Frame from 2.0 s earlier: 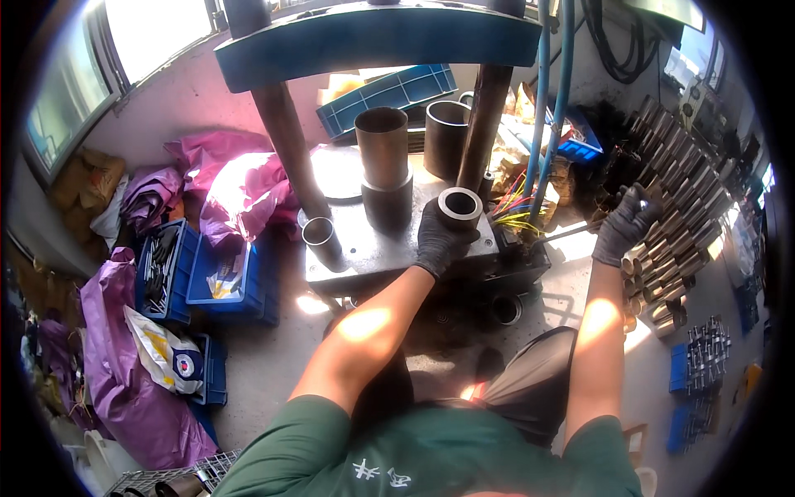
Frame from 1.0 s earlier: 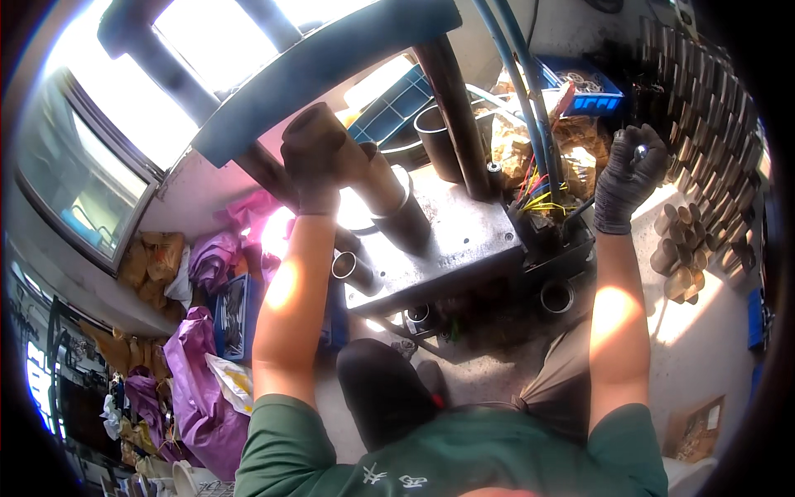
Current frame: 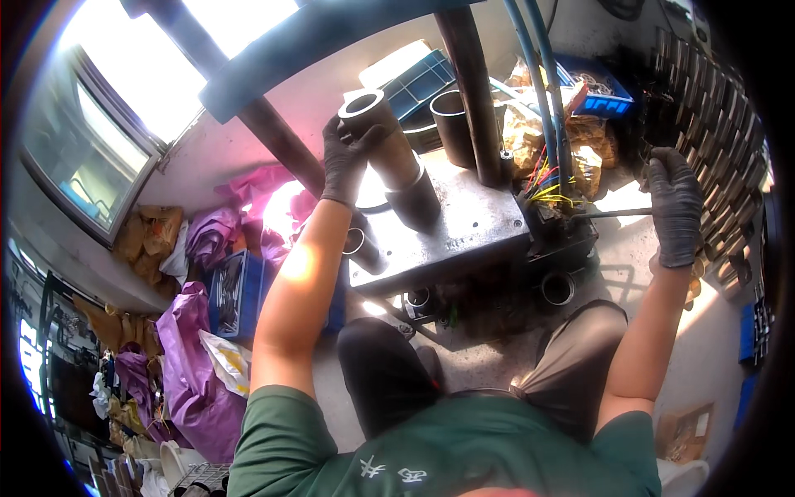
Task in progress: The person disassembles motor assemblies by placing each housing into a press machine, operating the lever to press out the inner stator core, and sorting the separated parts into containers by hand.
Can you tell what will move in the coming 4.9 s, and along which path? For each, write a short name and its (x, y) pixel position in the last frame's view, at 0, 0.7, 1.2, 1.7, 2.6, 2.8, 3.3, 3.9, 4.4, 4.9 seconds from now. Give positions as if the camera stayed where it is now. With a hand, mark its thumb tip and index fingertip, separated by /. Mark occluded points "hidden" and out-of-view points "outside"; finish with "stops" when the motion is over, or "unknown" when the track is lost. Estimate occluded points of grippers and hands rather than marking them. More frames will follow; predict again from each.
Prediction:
thick-walled steel pressing cylinder: (366, 118) (371, 115) (381, 116) (384, 112) (384, 110) (385, 112) (386, 113) hidden hidden hidden
small thin steel sleeve: (363, 248) (347, 224) (351, 85) (352, 82) (353, 86) (354, 88) (359, 98) (362, 108) (367, 116) (374, 113)
long metal press lever: (624, 212) (602, 236) (599, 248) (600, 272) (593, 268) (593, 268) (594, 268) (589, 267) (588, 264) (577, 180)
left hand: (378, 130)/(358, 113) (368, 225)/(345, 209) (374, 85)/(348, 83) (385, 90)/(350, 91) (386, 89)/(350, 91) (388, 93)/(354, 95) (391, 100)/(357, 100) (393, 110)/(365, 108) (397, 121)/(365, 115) (398, 121)/(369, 114)
right hand: (651, 160)/(651, 153) (647, 271)/(633, 250) (635, 298)/(636, 292) (622, 346)/(629, 347) (611, 343)/(632, 348) (609, 347)/(632, 350) (620, 344)/(633, 343) (627, 330)/(625, 330) (623, 334)/(625, 316) (595, 85)/(603, 67)

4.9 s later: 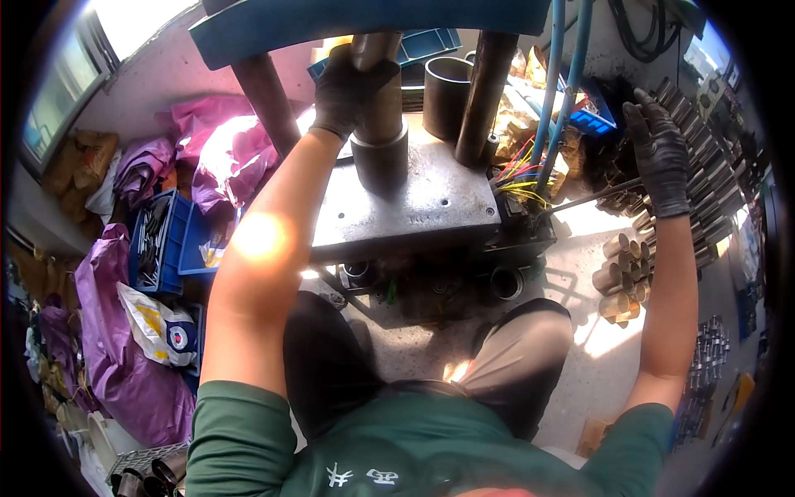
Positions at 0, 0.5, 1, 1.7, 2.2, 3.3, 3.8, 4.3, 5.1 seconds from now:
small thin steel sleeve: (375, 51) (422, 58) (325, 190) (307, 194) stops
cylindrical metal motor housing: (380, 109) (380, 109) (380, 109) (380, 109) (389, 99) (475, 147) (469, 192) (458, 194) (425, 196)
long metal press lever: (601, 194) (602, 190) (602, 231) (593, 263) stops
left hand: (397, 68)/(362, 53) (442, 95)/(403, 37) (344, 196)/(332, 165) (387, 164)/(366, 142) (393, 140)/(365, 127) (419, 191)/(395, 153) (449, 226)/(435, 187) (431, 194)/(438, 183) (397, 181)/(435, 185)
right hand: (627, 109)/(635, 96) (620, 105)/(632, 94) (648, 194)/(654, 174) (406, 136)/(431, 70) (371, 88)/(395, 37) (515, 138)/(485, 141) (480, 199)/(453, 192) (508, 212)/(466, 198) (494, 202)/(475, 191)

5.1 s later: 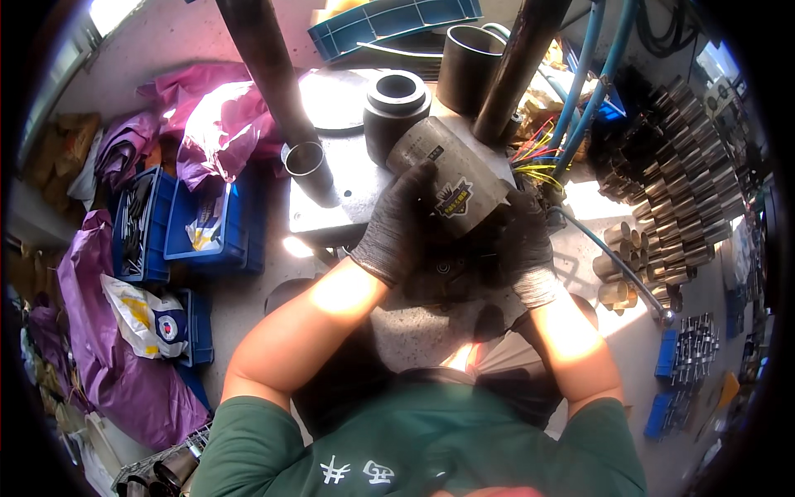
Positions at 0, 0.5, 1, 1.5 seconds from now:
cylindrical metal motor housing: (448, 176) (460, 176) (449, 180) (482, 209)
left hand: (424, 160)/(461, 166) (435, 166)/(451, 173) (420, 159)/(452, 168) (498, 243)/(473, 171)
right hand: (530, 191)/(501, 174) (508, 209)/(484, 173) (492, 234)/(511, 179) (535, 206)/(512, 191)

